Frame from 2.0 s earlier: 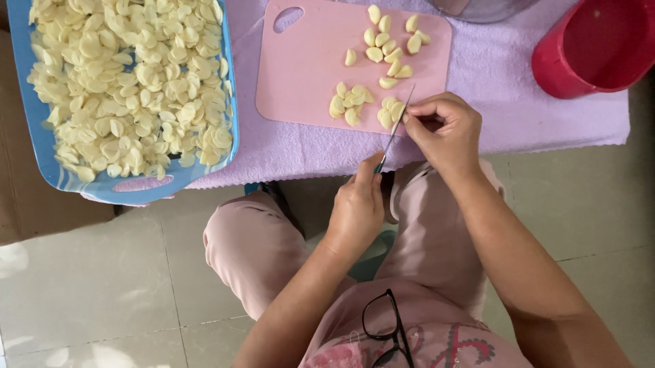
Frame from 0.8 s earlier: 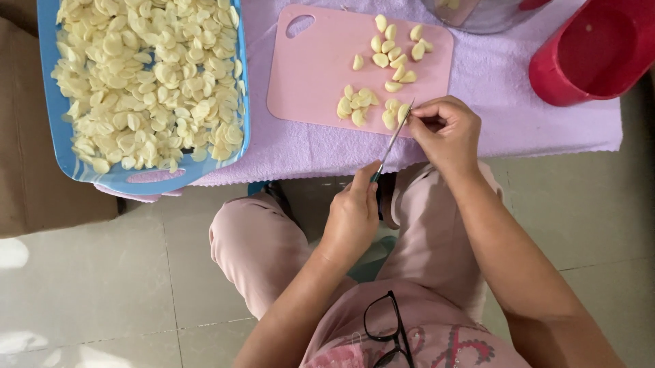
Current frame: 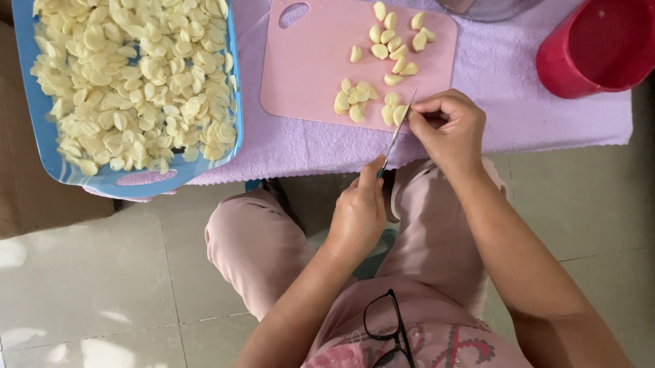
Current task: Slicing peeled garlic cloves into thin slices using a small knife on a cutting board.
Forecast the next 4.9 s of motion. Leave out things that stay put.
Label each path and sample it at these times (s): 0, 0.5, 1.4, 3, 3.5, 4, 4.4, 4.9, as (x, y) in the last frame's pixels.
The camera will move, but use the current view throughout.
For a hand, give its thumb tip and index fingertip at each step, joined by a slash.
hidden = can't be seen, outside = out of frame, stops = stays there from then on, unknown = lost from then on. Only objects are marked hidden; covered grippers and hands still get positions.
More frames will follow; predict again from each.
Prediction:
small knife with teal handle: (391, 145) (394, 133) (392, 143) (381, 136) (371, 138) (382, 140) (390, 144) (389, 144)
peeled garlic clove: (404, 116) (411, 113) (407, 115) outside hidden hidden hidden hidden
peeled garlic clove: (392, 80) (392, 80) (392, 80) (392, 80) (403, 98) (413, 115) stops
left hand: (381, 182)/(384, 160) (381, 166)/(385, 145) (382, 181)/(385, 159) (359, 167)/(370, 148) (350, 167)/(360, 148) (367, 176)/(373, 154) (374, 179)/(380, 157) (372, 182)/(379, 159)
right hand: (410, 112)/(415, 105) (410, 112)/(415, 107) (411, 114)/(416, 107) outside (392, 83)/(380, 85) (413, 118)/(416, 103) stops

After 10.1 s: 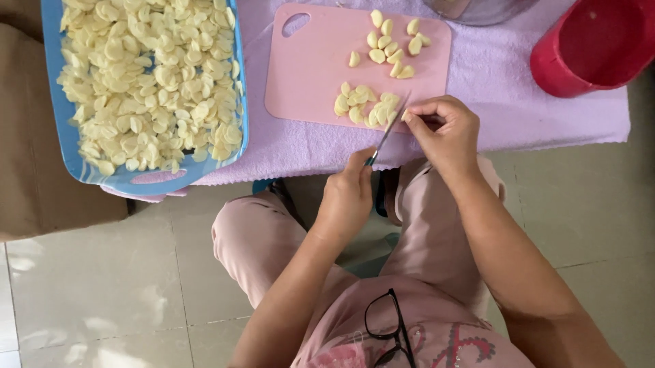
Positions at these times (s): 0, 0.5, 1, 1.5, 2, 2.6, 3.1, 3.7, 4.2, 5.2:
small knife with teal handle: (384, 139) (387, 142) (390, 139) (397, 128) (388, 140) (389, 142) (398, 129) (388, 131) (386, 143) (391, 139)
left hand: (368, 173)/(373, 155) (371, 177)/(377, 155) (376, 173)/(380, 153) (382, 163)/(386, 143) (369, 175)/(377, 154) (375, 176)/(379, 154) (384, 166)/(387, 145) (372, 171)/(377, 152) (368, 186)/(373, 164) (376, 178)/(380, 155)

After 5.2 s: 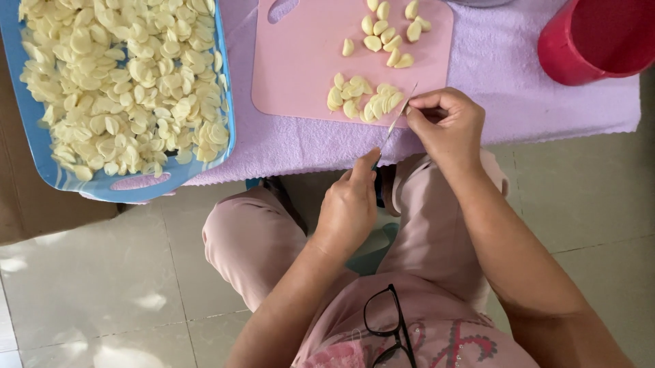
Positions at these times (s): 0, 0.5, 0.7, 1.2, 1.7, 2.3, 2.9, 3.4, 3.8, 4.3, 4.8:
small knife with teal handle: (389, 134) (398, 118) (394, 124) (389, 137) (363, 123) (364, 131) (379, 135) (382, 144) (385, 141) (389, 135) (396, 121)
peeled garlic clove: (407, 108) (405, 107) (406, 106) (409, 93) hidden hidden hidden hidden hidden hidden hidden
peeled garlic clove: (404, 61) (404, 61) (404, 61) (404, 61) (404, 61) (416, 83) (407, 102) stops
left hand: (373, 176)/(378, 152) (382, 157)/(386, 134) (375, 169)/(378, 146) (375, 166)/(380, 146) (344, 165)/(350, 142) (348, 169)/(355, 147) (362, 176)/(367, 153) (365, 182)/(371, 158) (367, 182)/(373, 157) (372, 179)/(377, 155) (378, 164)/(383, 141)
right hand: (406, 108)/(415, 102) (407, 108)/(413, 102) (406, 108)/(412, 101) (405, 109)/(413, 96) (418, 9)/outside (414, 87)/(414, 63) (410, 108)/(407, 92) (410, 110)/(411, 94) (409, 109)/(415, 97) stops

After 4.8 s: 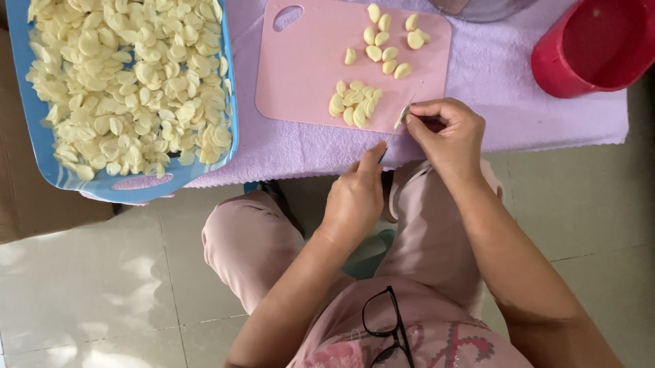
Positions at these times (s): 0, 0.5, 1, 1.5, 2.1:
small knife with teal handle: (395, 130) (388, 141) (387, 144) (395, 129) (387, 144)
left hand: (377, 171)/(383, 149) (370, 184)/(375, 161) (369, 188)/(374, 164) (377, 169)/(381, 148) (367, 187)/(373, 162)

